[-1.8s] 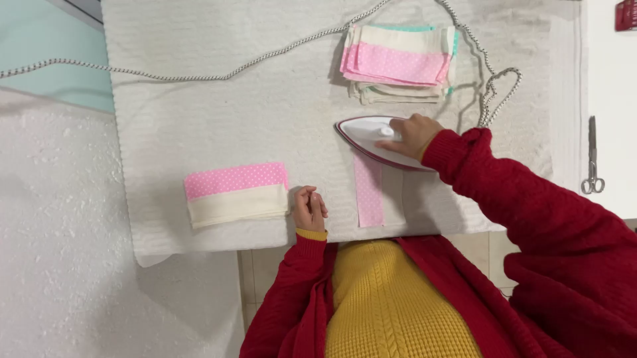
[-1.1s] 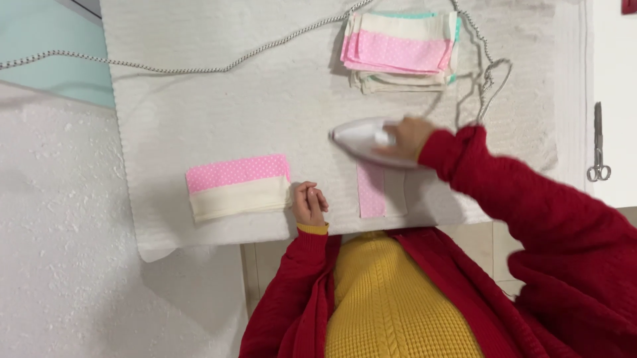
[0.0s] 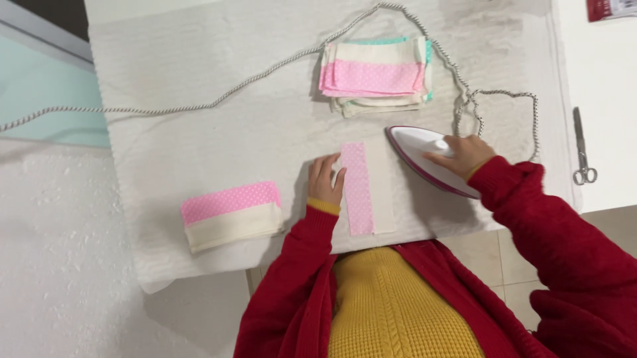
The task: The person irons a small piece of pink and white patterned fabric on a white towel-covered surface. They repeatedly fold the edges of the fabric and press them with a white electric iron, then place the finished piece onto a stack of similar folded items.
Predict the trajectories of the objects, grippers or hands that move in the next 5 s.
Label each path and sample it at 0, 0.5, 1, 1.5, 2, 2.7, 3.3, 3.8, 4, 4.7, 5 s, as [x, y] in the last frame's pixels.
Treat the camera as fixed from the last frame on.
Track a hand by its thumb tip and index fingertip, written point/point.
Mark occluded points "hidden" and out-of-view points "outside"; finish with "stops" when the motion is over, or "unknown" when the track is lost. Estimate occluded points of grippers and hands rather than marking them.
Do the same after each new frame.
white electric iron: [440, 161] [477, 157] [477, 157] [477, 157] [477, 157] [477, 157] [477, 157] [477, 157] [474, 154] [421, 156] [404, 155]
left hand: [343, 170]/[339, 155] [359, 155]/[355, 147] [351, 156]/[349, 149] [349, 154]/[349, 150] [345, 159]/[348, 153] [343, 164]/[346, 156] [345, 175]/[361, 152] [348, 178]/[364, 151] [350, 179]/[366, 150] [353, 176]/[356, 153] [352, 179]/[345, 160]
right hand: [426, 157]/[446, 143] [407, 155]/[413, 134] [364, 159]/[368, 147] [358, 156]/[361, 149] [363, 154]/[365, 151] [370, 158]/[363, 151] [385, 158]/[376, 150] [422, 141]/[418, 134] [466, 160]/[482, 143] [414, 167]/[430, 153] [398, 168]/[412, 150]

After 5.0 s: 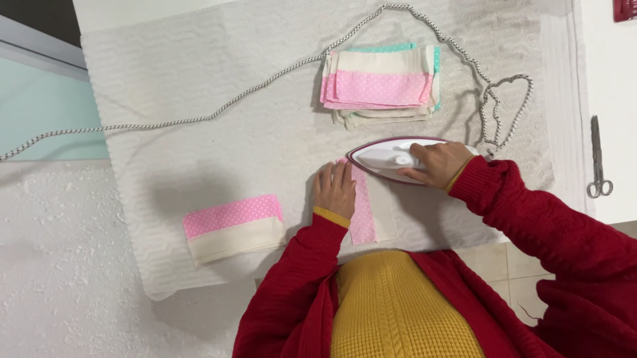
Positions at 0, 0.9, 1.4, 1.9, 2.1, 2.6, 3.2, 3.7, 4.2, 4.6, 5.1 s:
white electric iron: [407, 160] [385, 156] [385, 157] [408, 157] [402, 157] [387, 159] [386, 156] [392, 154] [447, 166] [473, 171] [478, 171]
pink and white fabric piece: [369, 203] [375, 206] [375, 206] [375, 206] [375, 206] [375, 206] [375, 206] [375, 206] [375, 206] [376, 204] [357, 199]
left hand: [354, 182]/[346, 164] [318, 188]/[319, 170] [317, 187]/[318, 169] [347, 188]/[338, 162] [342, 184]/[326, 160] [334, 184]/[317, 163] [335, 181]/[319, 162] [335, 183]/[329, 162] [352, 173]/[353, 155] [364, 164]/[361, 160] [331, 173]/[326, 157]
right hand: [400, 173]/[415, 152] [375, 172]/[390, 156] [378, 170]/[393, 155] [403, 167]/[417, 151] [397, 171]/[409, 152] [378, 175]/[397, 162] [377, 168]/[397, 155] [384, 164]/[400, 150] [443, 171]/[464, 162] [454, 186]/[470, 164] [374, 221]/[369, 188]

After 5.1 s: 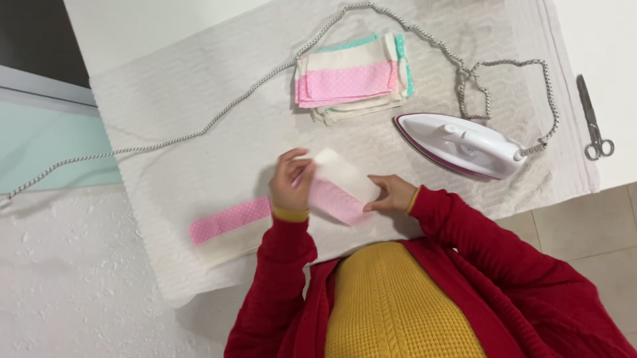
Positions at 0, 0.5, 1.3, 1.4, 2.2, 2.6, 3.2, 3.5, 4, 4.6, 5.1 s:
white electric iron: [458, 146] [458, 146] [458, 146] [458, 146] [458, 146] [458, 146] [458, 146] [458, 146] [437, 152] [410, 151] [397, 150]
pink and white fabric piece: [337, 186] [355, 195] [359, 190] [360, 197] [354, 187] [356, 187] [358, 189] [359, 190] [361, 192] [360, 194] [362, 198]
left hand: [312, 166]/[304, 152] [360, 241]/[349, 221] [338, 161]/[334, 154] [340, 160]/[338, 156] [334, 167]/[338, 156] [331, 176]/[341, 155] [336, 176]/[350, 153] [351, 176]/[356, 152] [353, 177]/[355, 153] [347, 182]/[342, 160] [344, 183]/[341, 164]
right hand: [365, 208]/[359, 179] [352, 167]/[342, 145] [352, 158]/[344, 143] [350, 159]/[346, 146] [349, 158]/[347, 153] [353, 157]/[348, 150] [368, 157]/[360, 149] [383, 149]/[374, 143] [428, 153]/[442, 132] [398, 162]/[418, 144] [384, 163]/[402, 142]

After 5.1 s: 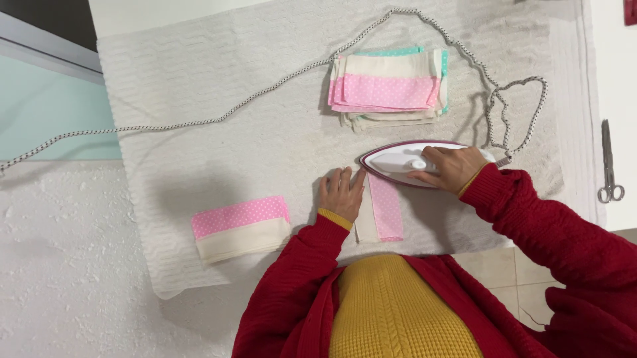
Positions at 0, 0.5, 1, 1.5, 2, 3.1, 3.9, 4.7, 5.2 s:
white electric iron: [422, 164] [409, 160] [398, 157] [395, 156] [398, 157] [418, 161] [401, 162] [399, 161] [395, 159]
left hand: [361, 189]/[361, 169] [352, 190]/[352, 177] [337, 189]/[336, 178] [336, 190]/[336, 177] [336, 190]/[336, 176] [350, 194]/[351, 171] [340, 190]/[335, 178] stops
right hand: [411, 176]/[430, 157] [399, 174]/[414, 152] [388, 173]/[401, 155] [383, 171]/[398, 153] [385, 171]/[399, 151] [408, 172]/[421, 149] [384, 174]/[401, 159] [381, 175]/[398, 160] [379, 169]/[397, 154]

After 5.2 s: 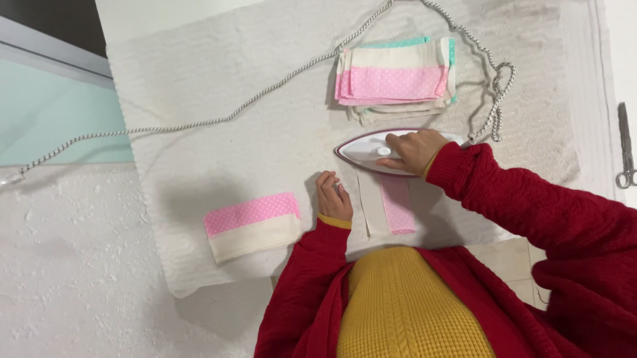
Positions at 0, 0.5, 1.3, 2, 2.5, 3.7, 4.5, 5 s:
white electric iron: [395, 152] [418, 160] [487, 166] [483, 162] stops
pink and white fabric piece: [386, 204] [386, 204] [383, 198] [380, 95] [383, 63] stops
pink and white fabric piece: [254, 226] [254, 226] [254, 226] [254, 226] [254, 226] [310, 212] [387, 193] [380, 194]
left hand: [338, 186]/[335, 175] [366, 192]/[355, 163] [369, 161]/[366, 158] [333, 82]/[322, 67] [353, 196]/[350, 193] [301, 221]/[305, 218] [367, 155]/[366, 149] [362, 157]/[362, 154]
right hand: [381, 163]/[399, 148] [400, 169]/[416, 151] [462, 165]/[486, 145] [415, 99]/[422, 57] [408, 129]/[402, 103] [343, 241]/[329, 186] [405, 187]/[419, 183] [374, 159]/[375, 152]

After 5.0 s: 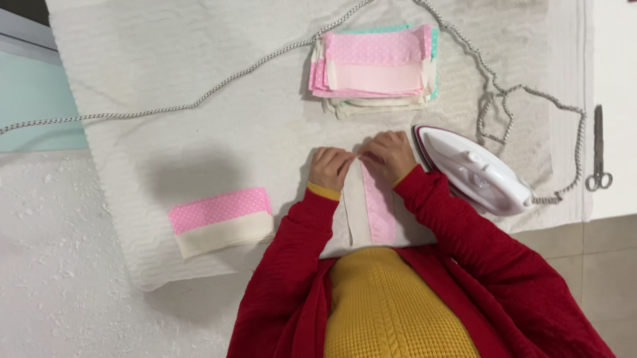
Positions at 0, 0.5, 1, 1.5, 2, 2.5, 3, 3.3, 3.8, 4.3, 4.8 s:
white electric iron: [473, 170] [473, 170] [473, 170] [473, 170] [473, 170] [455, 174] [428, 171] [415, 167] [388, 159] [379, 153] [377, 153]
left hand: [350, 159]/[350, 156] [345, 164]/[350, 157] [349, 172]/[355, 162] [347, 174]/[363, 155] [346, 178]/[371, 156] [348, 181]/[373, 157] [348, 184]/[358, 163] [347, 183]/[352, 168] [322, 186]/[328, 181] [307, 189]/[313, 179] [307, 189]/[313, 179]
right hand: [362, 160]/[363, 153] [366, 158]/[366, 154] [366, 160]/[365, 154] [379, 162]/[375, 154] [399, 162]/[393, 152] [453, 179]/[466, 166] [422, 179]/[439, 163] [410, 179]/[422, 156] [378, 174]/[393, 157] [368, 173]/[381, 151] [366, 170]/[381, 152]

